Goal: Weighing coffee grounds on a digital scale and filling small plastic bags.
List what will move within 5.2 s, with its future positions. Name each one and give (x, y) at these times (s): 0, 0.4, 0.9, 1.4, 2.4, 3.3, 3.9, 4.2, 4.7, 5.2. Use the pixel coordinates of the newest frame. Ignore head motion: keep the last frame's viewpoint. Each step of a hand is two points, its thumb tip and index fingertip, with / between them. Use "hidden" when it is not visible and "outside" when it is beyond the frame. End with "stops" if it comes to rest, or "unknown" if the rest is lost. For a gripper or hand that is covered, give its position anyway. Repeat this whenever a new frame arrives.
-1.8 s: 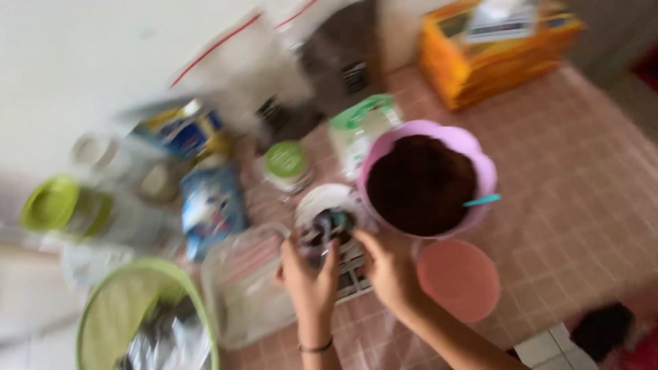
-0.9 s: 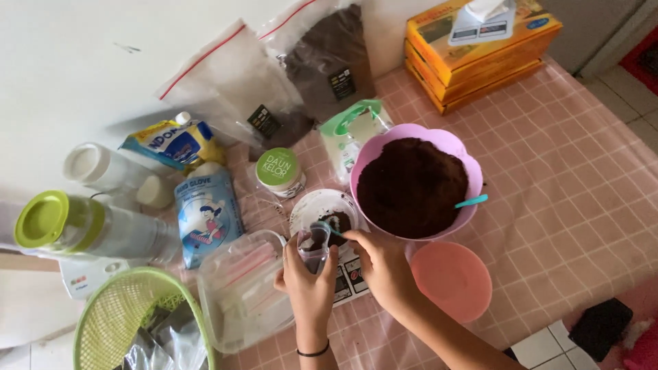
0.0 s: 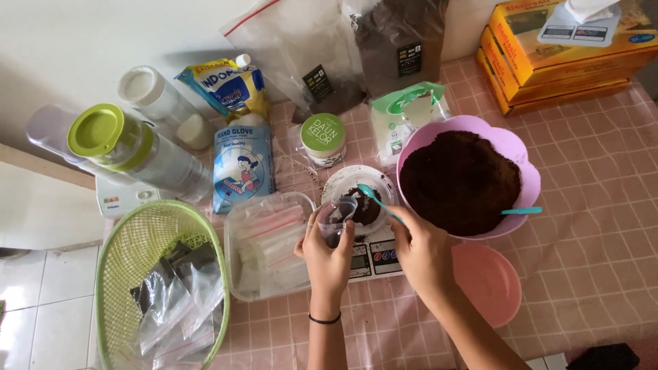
teal plastic spoon: (378, 202) (384, 211) (380, 235) (362, 227) (373, 218) (360, 227) (360, 212) (372, 204) (372, 216) (382, 222)
small clear zip bag: (335, 219) (334, 220) (335, 223) (342, 225) (342, 222) (342, 228) (329, 225) (332, 225) (335, 232) (340, 234)
left hand: (352, 221)/(337, 205) (348, 224)/(336, 205) (347, 225)/(337, 206) (352, 227)/(344, 208) (363, 231)/(335, 214) (360, 239)/(333, 216) (349, 231)/(342, 211) (350, 230)/(342, 207) (348, 243)/(343, 208) (352, 247)/(349, 211)
right hand: (393, 218)/(386, 209) (393, 223)/(385, 216) (387, 246)/(385, 245) (366, 243)/(373, 248) (388, 244)/(397, 244) (393, 249)/(392, 243) (373, 227)/(377, 231) (387, 217)/(391, 223) (388, 229)/(392, 237) (401, 238)/(407, 247)

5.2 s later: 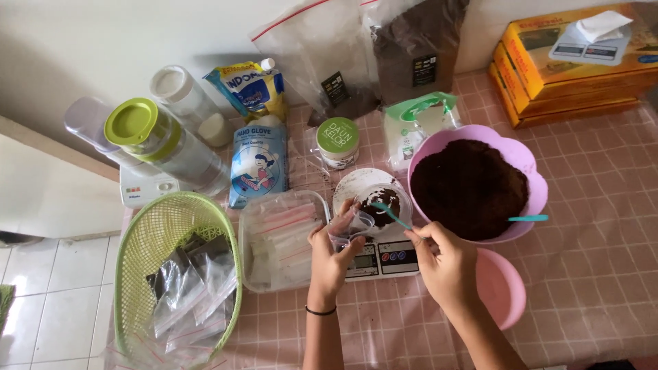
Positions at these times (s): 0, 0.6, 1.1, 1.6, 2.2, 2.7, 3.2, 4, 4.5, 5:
teal plastic spoon: (394, 217) (384, 229) (379, 216) (383, 216) (389, 237) (386, 251) (463, 211) (456, 215) stops
small clear zip bag: (353, 227) (357, 233) (357, 226) (347, 230) (361, 232) (368, 235) (364, 235) (356, 236) (356, 232) (343, 227)
left hand: (363, 240)/(361, 207) (372, 245)/(363, 207) (368, 237)/(364, 206) (363, 239)/(343, 218) (382, 241)/(335, 206) (383, 251)/(346, 214) (382, 246)/(364, 222) (371, 250)/(357, 213) (366, 251)/(355, 210) (342, 255)/(329, 206)
right hand: (410, 233)/(416, 242) (396, 246)/(400, 260) (388, 232)/(394, 238) (393, 231)/(398, 237) (409, 256)/(418, 262) (405, 270)/(408, 273) (472, 210)/(474, 214) (378, 246)/(368, 250) (360, 262)/(353, 255) (334, 264)/(335, 235)

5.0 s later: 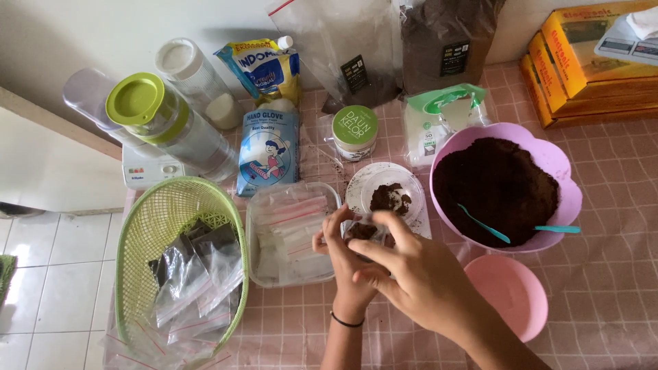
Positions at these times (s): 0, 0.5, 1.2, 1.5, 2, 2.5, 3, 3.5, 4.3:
small clear zip bag: (363, 234) (360, 238) (364, 239) (373, 238) (365, 221) (365, 205) (377, 208) (378, 215) (384, 218)
small clear plastic bowl: (392, 195) (392, 195) (392, 195) (392, 195) (396, 198) (394, 197) (427, 169) (390, 178) (393, 198)
left hand: (363, 267)/(347, 208) (383, 248)/(352, 214) (390, 253)/(366, 205) (387, 248)/(371, 204) (383, 228)/(360, 189) (386, 205)/(356, 170) (400, 217)/(364, 176) (403, 221)/(345, 178) (416, 227)/(367, 178)
right hand: (353, 276)/(353, 242) (349, 298)/(364, 273) (370, 279)/(375, 261) (413, 249)/(392, 255) (414, 205)/(404, 179) (382, 227)/(400, 161) (425, 207)/(453, 127) (424, 195)/(374, 169) (408, 239)/(372, 176)

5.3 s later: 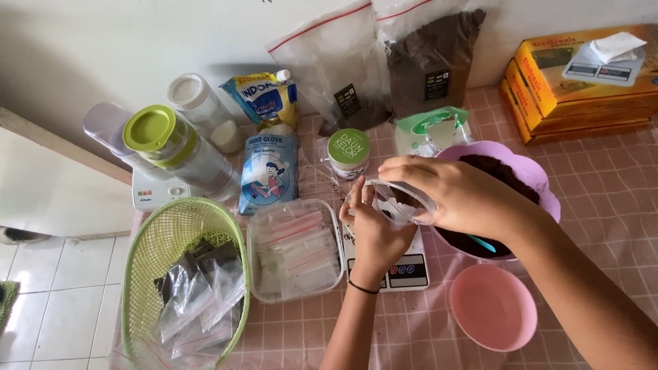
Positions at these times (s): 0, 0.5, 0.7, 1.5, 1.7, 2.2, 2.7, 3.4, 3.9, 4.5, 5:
small clear zip bag: (391, 214) (390, 217) (387, 216) (387, 216) (386, 215) (384, 215) (342, 207) (325, 189) (372, 187) (403, 198) (409, 215)
small clear plastic bowl: (401, 199) (402, 201) (405, 200) (401, 200) (403, 199) (400, 200) (412, 192) (382, 215) (384, 228) stops
left hand: (414, 219)/(364, 184) (410, 227)/(366, 182) (406, 224)/(371, 186) (402, 226)/(375, 192) (404, 226)/(374, 193) (403, 228)/(373, 196) (363, 203)/(338, 191) (364, 190)/(333, 172) (401, 198)/(354, 171) (407, 228)/(385, 202) (395, 226)/(382, 210)
right hand: (421, 218)/(385, 181) (419, 216)/(379, 180) (424, 213)/(382, 179) (427, 218)/(377, 179) (430, 215)/(380, 176) (417, 224)/(376, 178) (392, 219)/(419, 165) (377, 251)/(382, 196) (379, 216)/(379, 206) (412, 212)/(413, 204) (396, 235)/(407, 200)

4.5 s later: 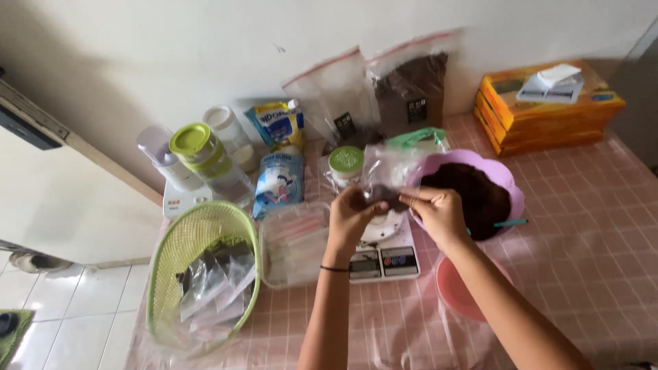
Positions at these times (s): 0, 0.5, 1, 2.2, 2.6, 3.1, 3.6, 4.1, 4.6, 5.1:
small clear zip bag: (389, 185) (394, 195) (395, 194) (393, 206) (392, 216) (387, 217) (391, 225) (391, 223) (384, 224) (389, 229)
left hand: (392, 206)/(376, 191) (383, 207)/(373, 198) (397, 215)/(384, 198) (377, 193)/(377, 195) (389, 200)/(386, 199) (380, 198)/(375, 198) (395, 210)/(390, 208) (399, 209)/(392, 205) (384, 212)/(377, 208) (392, 212)/(383, 209)
right hand: (397, 197)/(397, 190) (383, 212)/(391, 185) (392, 192)/(400, 181) (388, 206)/(392, 198) (390, 193)/(390, 191) (398, 201)/(399, 200) (395, 210)/(394, 205) (390, 219)/(391, 212) (400, 208)/(401, 203) (395, 213)/(399, 211)

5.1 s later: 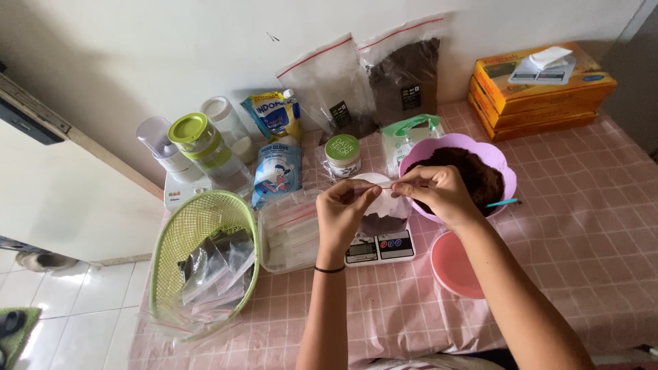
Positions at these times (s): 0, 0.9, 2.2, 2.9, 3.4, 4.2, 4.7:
teal plastic spoon: (459, 213) (459, 213) (459, 213) (444, 172) (447, 165) (459, 175) (453, 173)
small clear zip bag: (383, 210) (350, 185) (235, 229) stops
left hand: (383, 188)/(375, 187) (325, 166)/(325, 168) (375, 196)/(371, 186) (369, 207)/(364, 188) (369, 203)/(365, 194) stops
right hand: (386, 190)/(390, 188) (358, 164)/(356, 160) (372, 190)/(369, 183) (451, 190)/(460, 194) (467, 178)/(464, 188) (482, 191)/(469, 193) (469, 183)/(464, 189)

